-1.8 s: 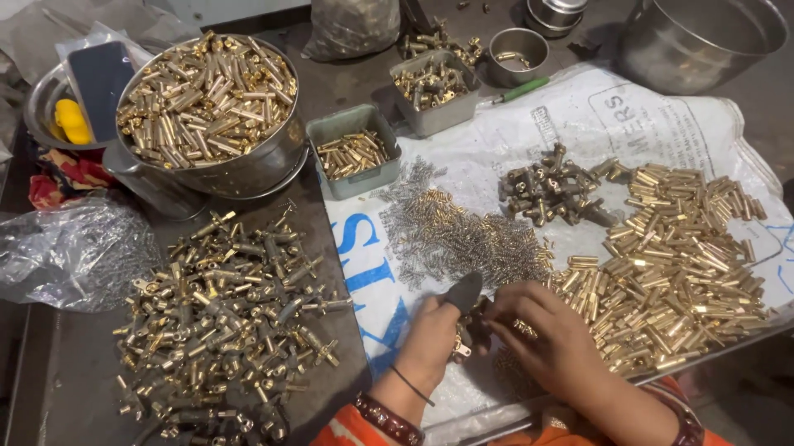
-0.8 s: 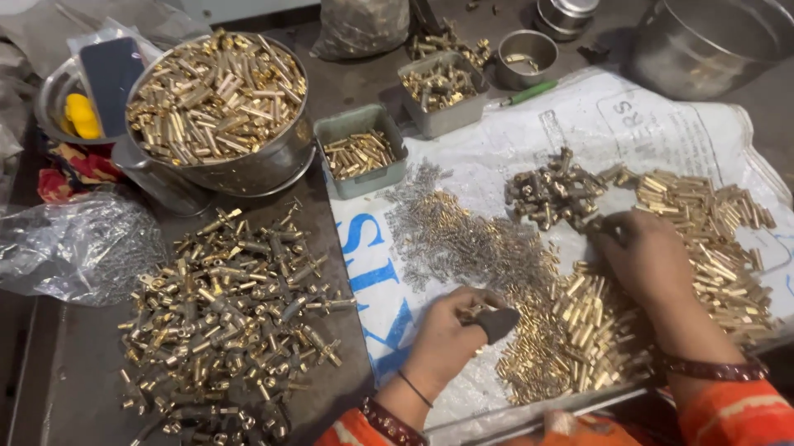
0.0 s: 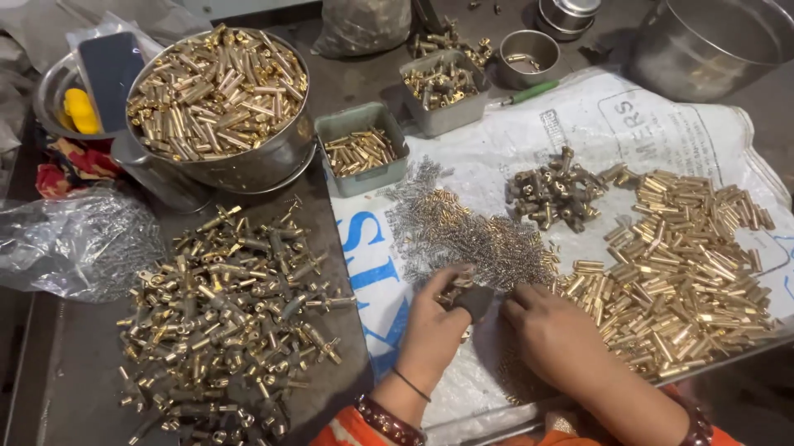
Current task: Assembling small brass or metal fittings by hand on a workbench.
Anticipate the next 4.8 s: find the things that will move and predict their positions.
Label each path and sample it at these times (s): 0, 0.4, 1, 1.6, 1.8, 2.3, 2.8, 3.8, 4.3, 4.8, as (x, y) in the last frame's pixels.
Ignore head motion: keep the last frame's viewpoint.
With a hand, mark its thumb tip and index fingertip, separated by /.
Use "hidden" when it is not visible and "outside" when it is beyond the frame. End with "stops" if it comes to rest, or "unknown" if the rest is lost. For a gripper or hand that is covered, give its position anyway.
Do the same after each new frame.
grey and brass fitting: (452, 292) (476, 311) (473, 299) (488, 325) (491, 327) (494, 332) (478, 321) (469, 328) (474, 337) hidden
left hand: (471, 304)/(474, 267) (491, 327)/(496, 294) (489, 315)/(493, 297) (504, 338)/(513, 316) (508, 343)/(513, 318) (504, 351)/(516, 342) (479, 291)/(501, 317) (467, 293)/(482, 299) (473, 305)/(485, 313) (367, 302)/(365, 271)
right hand: (521, 327)/(509, 309) (513, 309)/(509, 292) (582, 262)/(584, 251) (526, 307)/(513, 295) (521, 307)/(512, 297) (517, 323)/(508, 311) (566, 251)/(558, 242) (500, 323)/(496, 303) (507, 328)/(508, 314) (521, 326)/(519, 314)

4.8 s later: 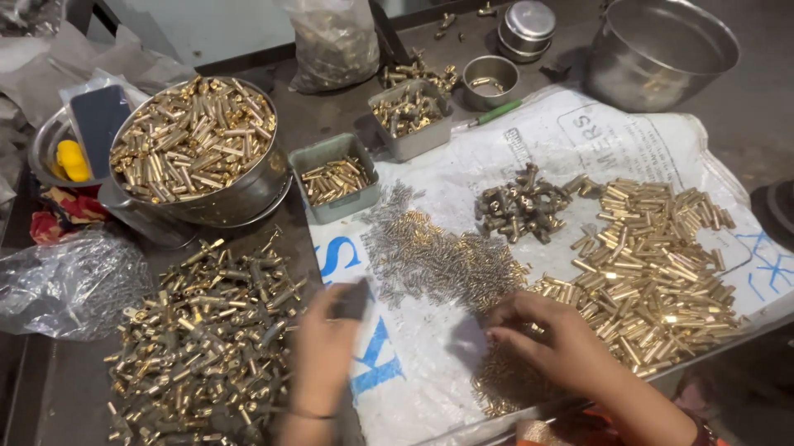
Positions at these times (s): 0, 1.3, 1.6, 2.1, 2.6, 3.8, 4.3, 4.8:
grey and brass fitting: hidden (533, 223) (444, 325) (478, 336) (468, 333) (483, 331) stops
left hand: (348, 320)/(347, 290) (454, 331)/(468, 312) (472, 337)/(479, 318) (483, 355)/(492, 336) (480, 353)/(483, 329) (479, 357)/(488, 329) (485, 352)/(491, 328) (478, 353)/(486, 328)
right hand: (496, 338)/(494, 325) (537, 234)/(541, 222) (532, 282)/(530, 267) (534, 294)/(534, 280) (494, 335)/(487, 326) (505, 312)/(493, 306) (510, 311)/(500, 307) (502, 320)/(493, 314)

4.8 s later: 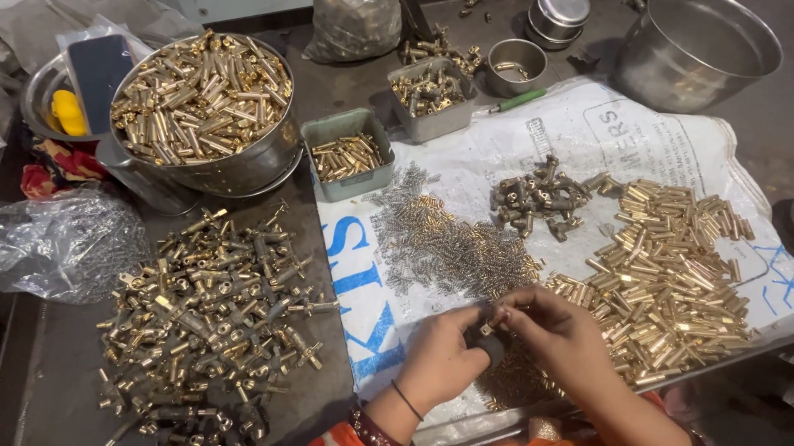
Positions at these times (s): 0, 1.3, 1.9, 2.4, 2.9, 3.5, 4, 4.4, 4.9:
grey and brass fitting: (488, 327) (467, 330) (464, 346) hidden hidden hidden hidden hidden hidden
grey and brass fitting: hidden hidden hidden hidden (459, 314) (472, 321) (469, 320) (475, 324) (474, 328)
left hand: (482, 349)/(491, 324) (462, 292)/(480, 336) (459, 320)/(470, 322) (461, 318)/(480, 336) (471, 333)/(482, 305) (477, 340)/(483, 317) (477, 340)/(496, 316) (478, 343)/(485, 318) (482, 349)/(484, 317)
right hand: (509, 317)/(500, 310) (533, 289)/(529, 279) (487, 336)/(489, 323) (553, 247)/(557, 226) (514, 309)/(507, 288) (513, 332)/(514, 311) (518, 320)/(513, 290) (512, 324)/(508, 302) (501, 331)/(495, 321)

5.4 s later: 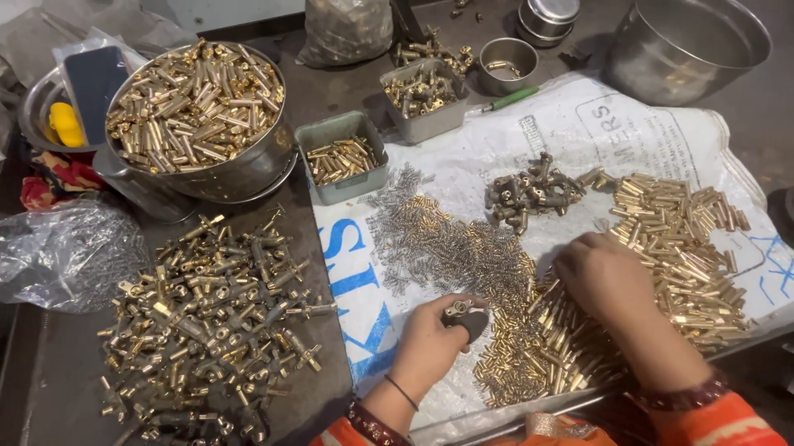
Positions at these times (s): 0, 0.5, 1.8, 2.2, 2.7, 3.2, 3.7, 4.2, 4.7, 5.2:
grey and brass fitting: (458, 310) (479, 323) (464, 322) (458, 336) hidden hidden hidden hidden hidden hidden
grey and brass fitting: hidden hidden hidden hidden (527, 214) (453, 298) (447, 298) (456, 307) (470, 324) (460, 310)
left hand: (467, 330)/(486, 304) (480, 348)/(487, 317) (458, 297)/(479, 324) (448, 311)/(458, 312) (463, 316)/(474, 335) (467, 320)/(470, 293) (454, 318)/(461, 295) (459, 325)/(463, 295) (477, 346)/(488, 317) (468, 330)/(484, 301)
right hand: (557, 263)/(565, 258) (508, 310)/(500, 301) (517, 302)/(512, 290) (482, 329)/(483, 315) (517, 232)/(521, 220) (500, 270)/(497, 248) (493, 337)/(488, 319) (499, 314)/(496, 293) (491, 319)/(488, 304) (534, 281)/(530, 276)

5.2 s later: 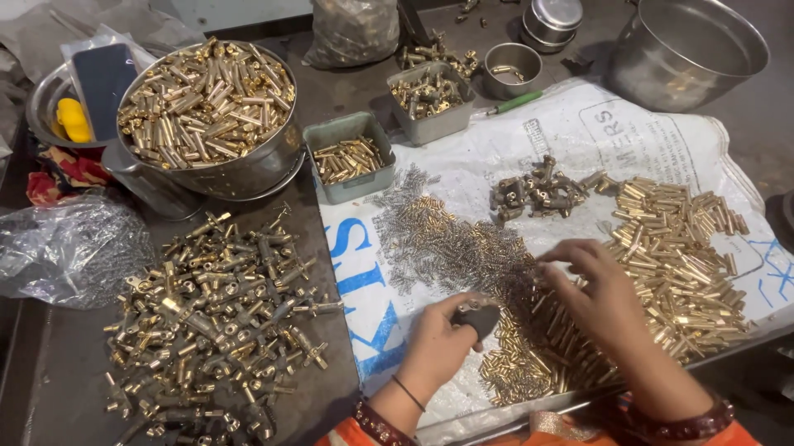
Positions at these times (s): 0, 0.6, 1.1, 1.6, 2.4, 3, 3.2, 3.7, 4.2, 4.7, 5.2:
grey and brass fitting: (466, 308) (470, 316) (480, 321) (475, 322) (464, 323) hidden hidden hidden hidden hidden hidden
grey and brass fitting: hidden hidden hidden hidden hidden hidden hidden (561, 205) (445, 280) (442, 273) (436, 281)
left hand: (474, 328)/(489, 300) (480, 330)/(487, 309) (492, 337)/(493, 312) (491, 332)/(503, 329) (464, 290)/(483, 323) (463, 311)/(476, 312) (469, 308)/(485, 301) (480, 324)/(496, 320) (455, 292)/(471, 277) (442, 300)/(444, 264) (451, 293)/(460, 271)
right hand: (539, 280)/(535, 275) (541, 292)/(543, 281) (509, 307)/(501, 296) (507, 322)/(498, 305) (546, 269)/(546, 260) (487, 327)/(492, 313) (498, 314)/(502, 300) (561, 219)/(563, 208) (517, 280)/(512, 257) (496, 309)/(503, 292) (495, 309)/(483, 291)

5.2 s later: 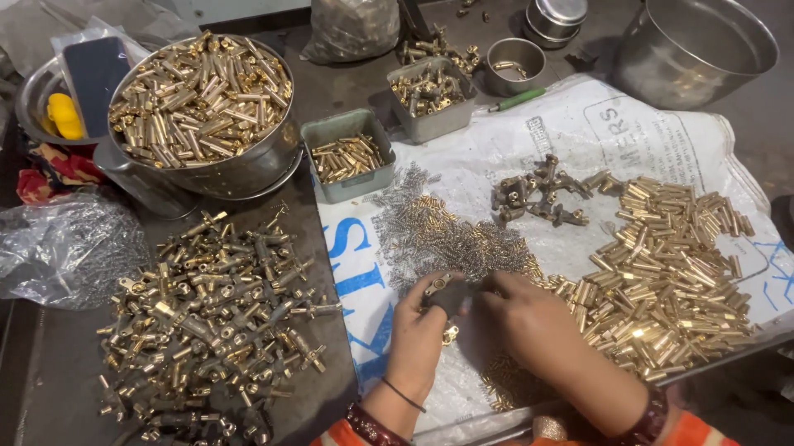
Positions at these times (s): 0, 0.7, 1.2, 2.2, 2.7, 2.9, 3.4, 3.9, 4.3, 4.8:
grey and brass fitting: (437, 286) (472, 312) (477, 330) (477, 317) (483, 326) (482, 331) (469, 322) (455, 313) (455, 323) (452, 315)
left hand: (452, 299)/(461, 276) (475, 333)/(487, 306) (487, 343)/(493, 312) (480, 336)/(493, 311) (499, 341)/(501, 315) (498, 346)/(496, 321) (478, 326)/(490, 321) (445, 279)/(469, 306) (449, 285)/(472, 310) (445, 289)/(466, 303)
right hand: (496, 315)/(484, 297) (511, 312)/(501, 301) (502, 328)/(498, 309) (589, 260)/(592, 249) (509, 303)/(505, 292) (501, 307)/(502, 298) (493, 329)/(502, 308) (507, 356)/(495, 340) (511, 355)/(498, 334) (512, 339)/(508, 319)

